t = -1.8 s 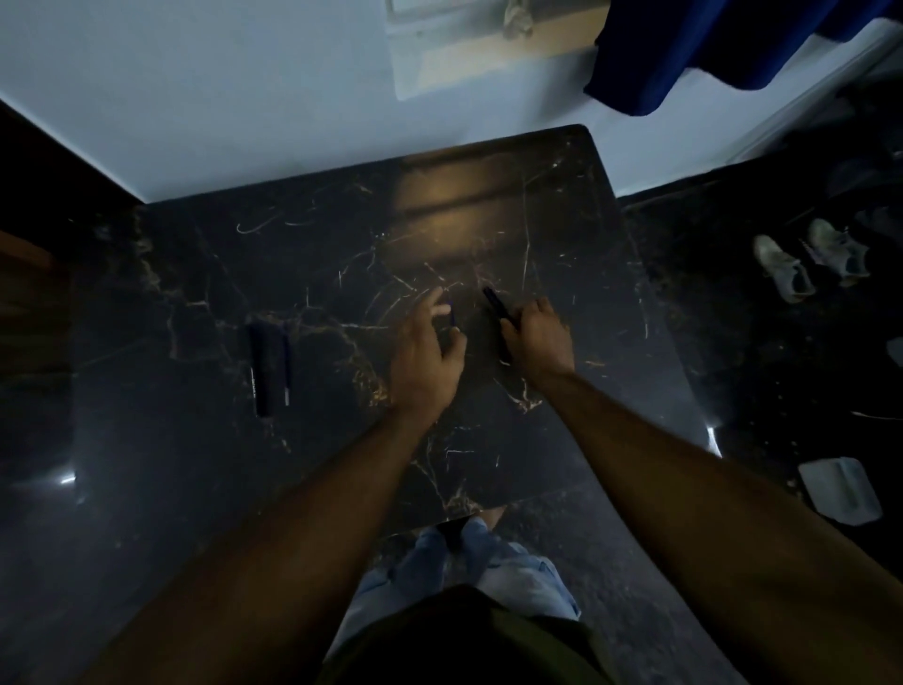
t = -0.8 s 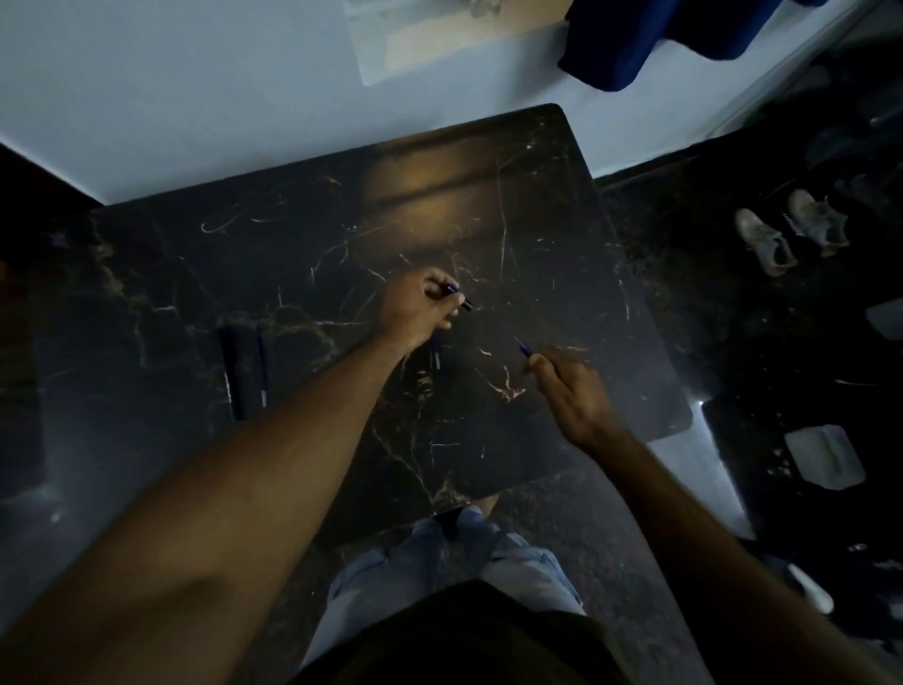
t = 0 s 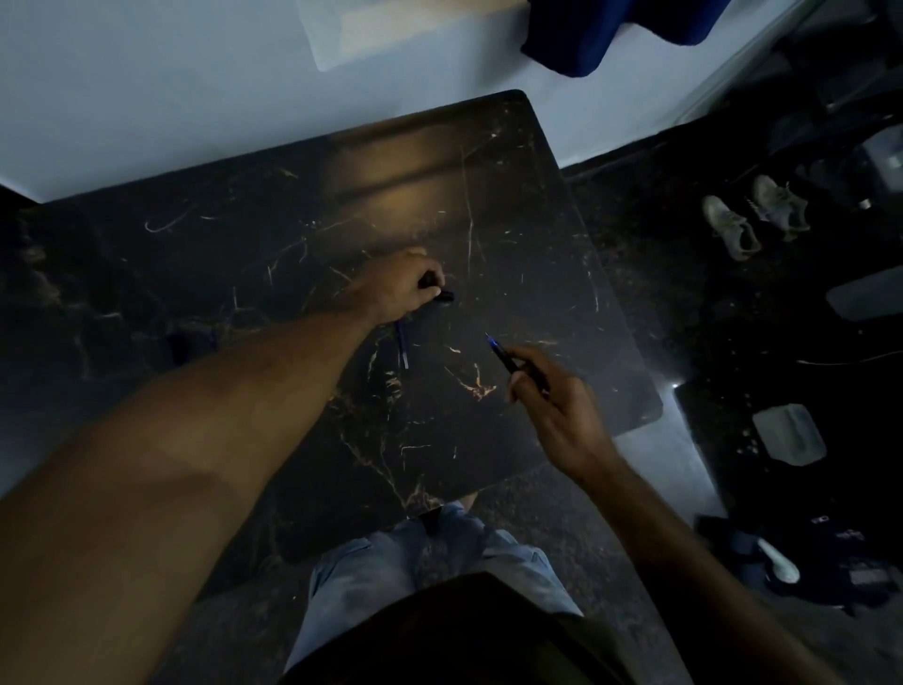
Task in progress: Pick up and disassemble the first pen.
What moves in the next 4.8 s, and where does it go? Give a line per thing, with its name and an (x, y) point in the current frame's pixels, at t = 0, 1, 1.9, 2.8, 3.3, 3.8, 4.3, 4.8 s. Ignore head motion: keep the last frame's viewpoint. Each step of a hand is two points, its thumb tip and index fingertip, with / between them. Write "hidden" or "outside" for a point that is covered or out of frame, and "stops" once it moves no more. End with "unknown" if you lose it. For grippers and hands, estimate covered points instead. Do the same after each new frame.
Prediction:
black pen barrel with white lettering: (533, 377) (540, 223) (429, 269) (528, 121) (357, 19) (315, 25) (470, 143) (545, 125)
blue-tipped pen grip section: (501, 353) (386, 231) (232, 281) (329, 173) (121, 91) outside (75, 113) (323, 214)
blue ink refill: hidden hidden hidden hidden hidden (118, 59) (296, 138) (422, 106)
left hand: (436, 289)/(439, 283) (401, 243)/(392, 203) (246, 296)/(227, 277) (333, 148)/(346, 181) (115, 90)/(145, 93) outside/(17, 124) (71, 36)/(144, 106) (320, 179)/(366, 103)
right hand: (521, 371)/(505, 350) (502, 215)/(500, 228) (373, 258)/(363, 263) (469, 123)/(455, 134) (295, 28)/(278, 43) (237, 30)/(239, 50) (392, 135)/(340, 125) (474, 113)/(439, 88)

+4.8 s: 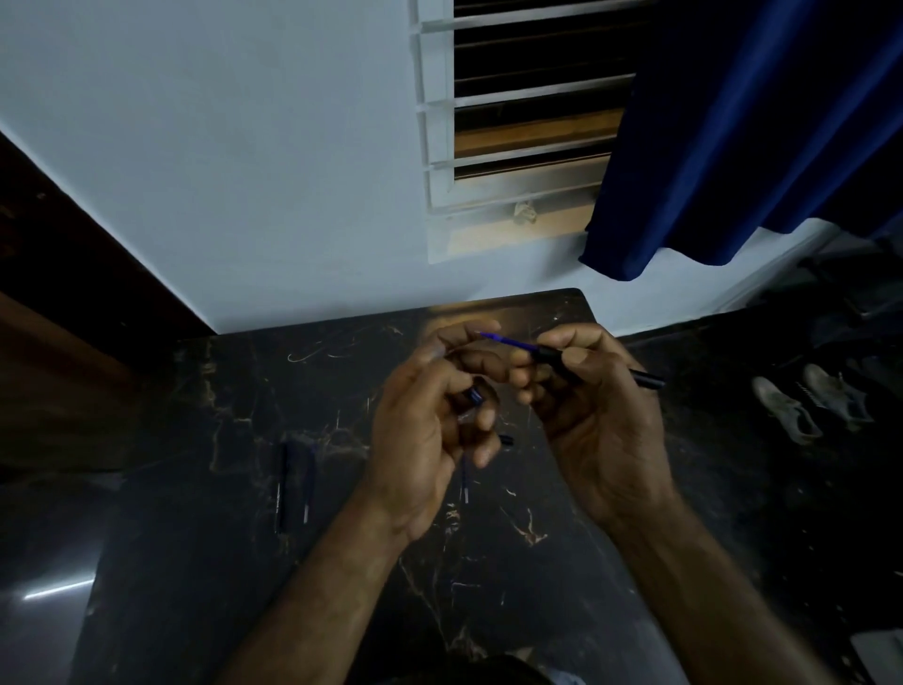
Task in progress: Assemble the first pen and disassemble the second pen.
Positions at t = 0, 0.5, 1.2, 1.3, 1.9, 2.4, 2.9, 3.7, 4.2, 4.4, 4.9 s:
black pen barrel with white lettering: (600, 369) (633, 375) (676, 421) (675, 423) (673, 426) (667, 423) (670, 420) (643, 379) (674, 414) (680, 413) (721, 437)
blue-tipped pen grip section: (470, 394) (449, 431) (498, 458) (497, 458) (498, 461) (475, 442) stops
blue ink refill: (533, 349) (577, 347) (620, 389) (620, 392) (615, 398) (610, 394) (611, 392) (608, 350) (516, 389) (546, 469) (538, 488)
left hand: (474, 378)/(503, 343) (456, 436)/(447, 427) (504, 462)/(496, 454) (504, 461)/(495, 454) (506, 463)/(498, 455) (485, 444)/(474, 429) (488, 439)/(476, 426) (549, 348)/(560, 336) (452, 374)/(453, 370) (516, 446)/(507, 440) (525, 464)/(511, 451)
right hand: (561, 356)/(543, 342) (596, 364)/(576, 353) (642, 407)/(624, 398) (639, 411)/(622, 402) (639, 414)/(621, 406) (632, 412)/(615, 405) (637, 410)/(618, 401) (613, 367)/(599, 355) (648, 403)/(632, 392) (655, 401)/(639, 389) (695, 423)/(679, 412)

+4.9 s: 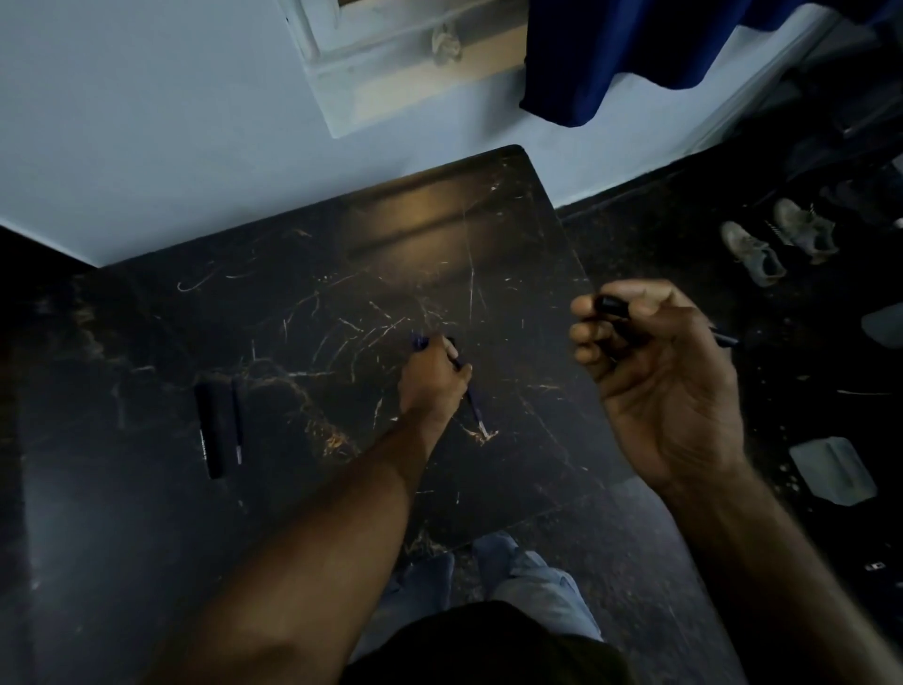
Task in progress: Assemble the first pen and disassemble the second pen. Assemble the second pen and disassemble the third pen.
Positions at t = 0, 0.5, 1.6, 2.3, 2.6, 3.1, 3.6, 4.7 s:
black pen barrel with white lettering: (662, 322) (677, 319) (669, 320) (582, 273) (559, 266) (552, 264) (523, 280) (597, 288)
blue ink refill: hidden hidden (402, 363) (366, 266) (365, 264) (340, 270) (382, 293) (542, 289)
left hand: (468, 364)/(452, 353) (422, 355)/(419, 359) (409, 377)/(397, 387) (395, 270)/(404, 276) (401, 268)/(405, 268) (386, 272)/(388, 267) (334, 265)/(426, 263) (430, 360)/(418, 363)
right hand: (630, 307)/(609, 296) (643, 304)/(622, 295) (635, 307)/(615, 298) (555, 262)/(531, 264) (521, 258)/(494, 256) (516, 250)/(494, 255) (483, 273)/(462, 272) (574, 278)/(558, 288)

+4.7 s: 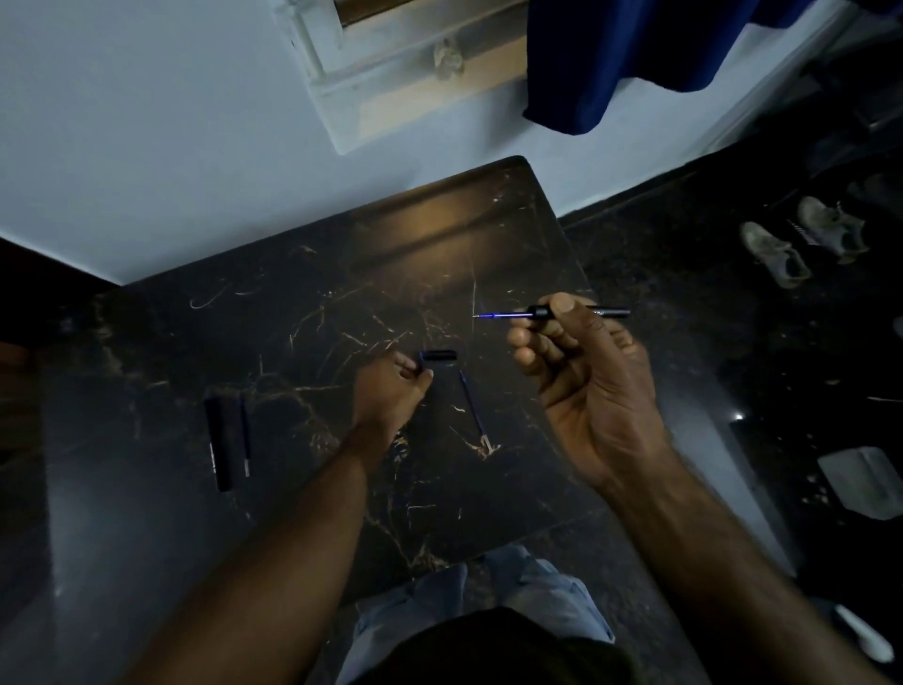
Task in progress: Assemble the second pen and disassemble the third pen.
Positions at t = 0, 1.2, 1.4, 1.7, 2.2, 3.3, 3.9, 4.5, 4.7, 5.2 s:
black pen barrel with white lettering: (580, 312) (533, 239) (496, 254) (484, 272) (471, 252) (329, 240) (295, 306) (281, 325) (299, 310) (342, 304)
blue-tipped pen grip section: (420, 363) (334, 312) (271, 315) (213, 305) (200, 291) (190, 258) (175, 308) (146, 316) (168, 311) (206, 300)
blue ink refill: (522, 315) (440, 253) (395, 272) (360, 286) (352, 270) hidden hidden hidden hidden hidden
left hand: (432, 374)/(419, 377) (317, 333)/(323, 298) (263, 351)/(260, 312) (197, 349)/(169, 303) (181, 320)/(153, 279) (147, 273)/(166, 225) (137, 335)/(140, 286) (104, 346)/(111, 307) (121, 344)/(145, 308) (171, 324)/(185, 289)
right hand: (557, 302)/(541, 312) (485, 227)/(472, 237) (445, 245)/(434, 247) (422, 260)/(411, 265) (405, 238)/(405, 237) (256, 249)/(262, 219) (220, 268)/(241, 347) (279, 300)/(295, 349) (288, 315)/(306, 304) (359, 247)/(348, 315)

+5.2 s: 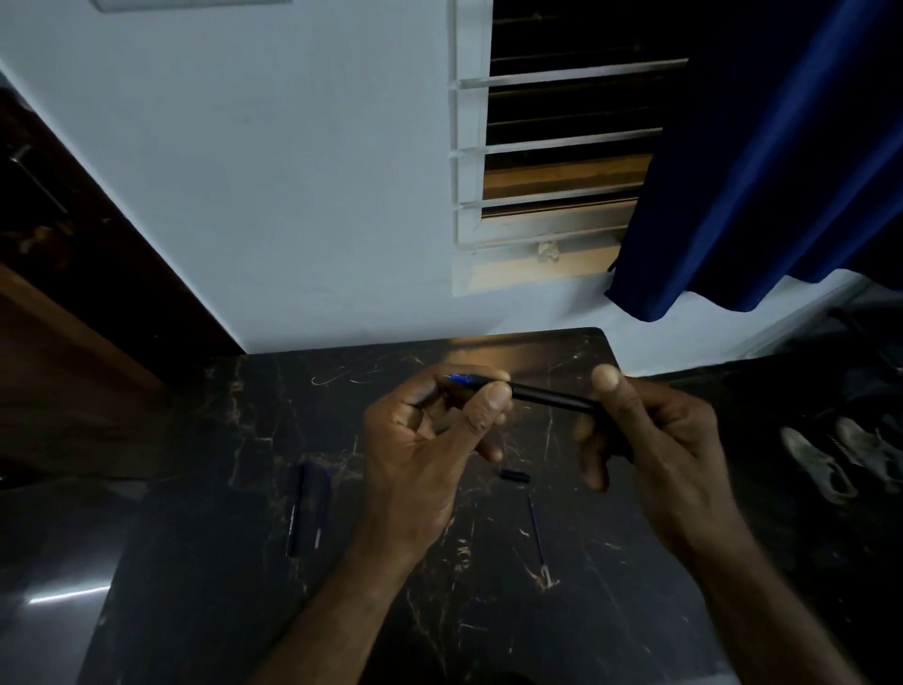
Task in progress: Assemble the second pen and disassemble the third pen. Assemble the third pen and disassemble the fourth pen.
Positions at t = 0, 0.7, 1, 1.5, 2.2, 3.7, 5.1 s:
black pen barrel with white lettering: (581, 405) (621, 390) (659, 401) (669, 394) (731, 437) hidden (511, 491)
black pen cap: (514, 476) (514, 476) (514, 476) (514, 476) (510, 471) hidden (489, 462)
blue-tipped pen grip section: (480, 384) (505, 384) (558, 372) (576, 382) (642, 430) hidden hidden
left hand: (490, 393)/(496, 376) (522, 392)/(527, 373) (569, 382)/(571, 371) (592, 390)/(596, 377) (515, 472)/(512, 459) unknown
right hand: (610, 377)/(576, 413) (608, 384)/(597, 398) (650, 386)/(630, 419) (644, 395)/(639, 411) (717, 454)/(708, 435) unknown

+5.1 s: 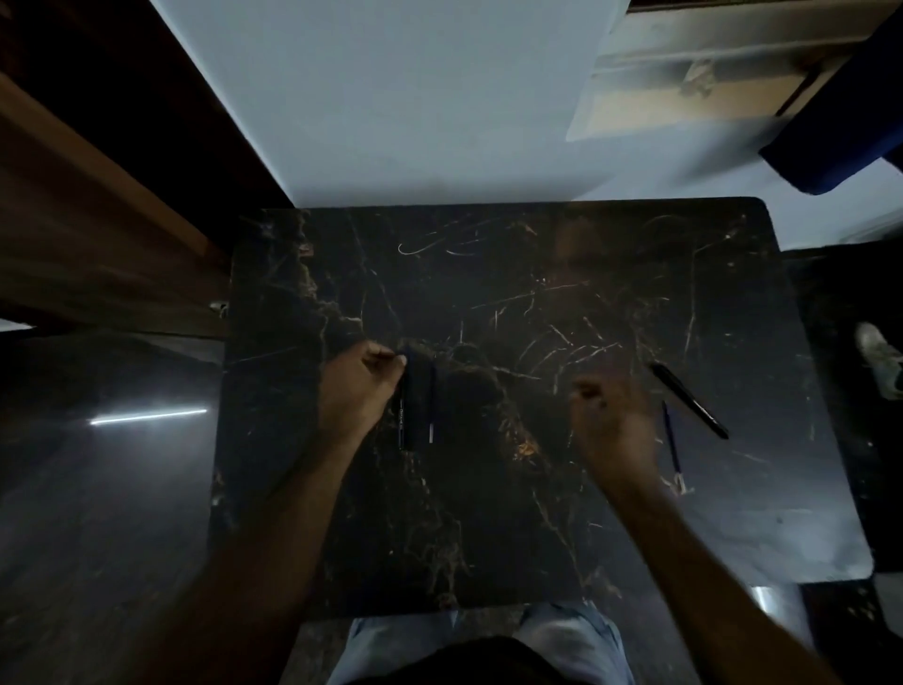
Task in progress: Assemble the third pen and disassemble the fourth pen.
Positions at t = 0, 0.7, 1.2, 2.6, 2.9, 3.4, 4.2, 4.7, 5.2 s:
black pen with blue tip: (406, 407) (444, 347) (514, 314) (632, 348) (617, 380) (619, 390) (686, 346) (730, 365) (674, 354)
dark blue-black pen cap: (406, 363) (394, 314) (444, 288) (407, 352) (398, 380) (397, 374) hidden hidden hidden
left hand: (402, 358)/(393, 359) (395, 318)/(396, 311) (439, 300)/(445, 277) (396, 334)/(399, 338) (396, 376)/(391, 380) (391, 357)/(382, 364) (600, 342)/(587, 314) (590, 338)/(560, 408) (583, 351)/(565, 383)
right hand: (578, 400)/(574, 387) (490, 352)/(482, 347) (480, 302)/(474, 304) (664, 360)/(653, 354) (652, 400)/(643, 389) (650, 403)/(628, 393) (771, 363)/(739, 372) (836, 371)/(774, 366) (780, 390)/(722, 363)

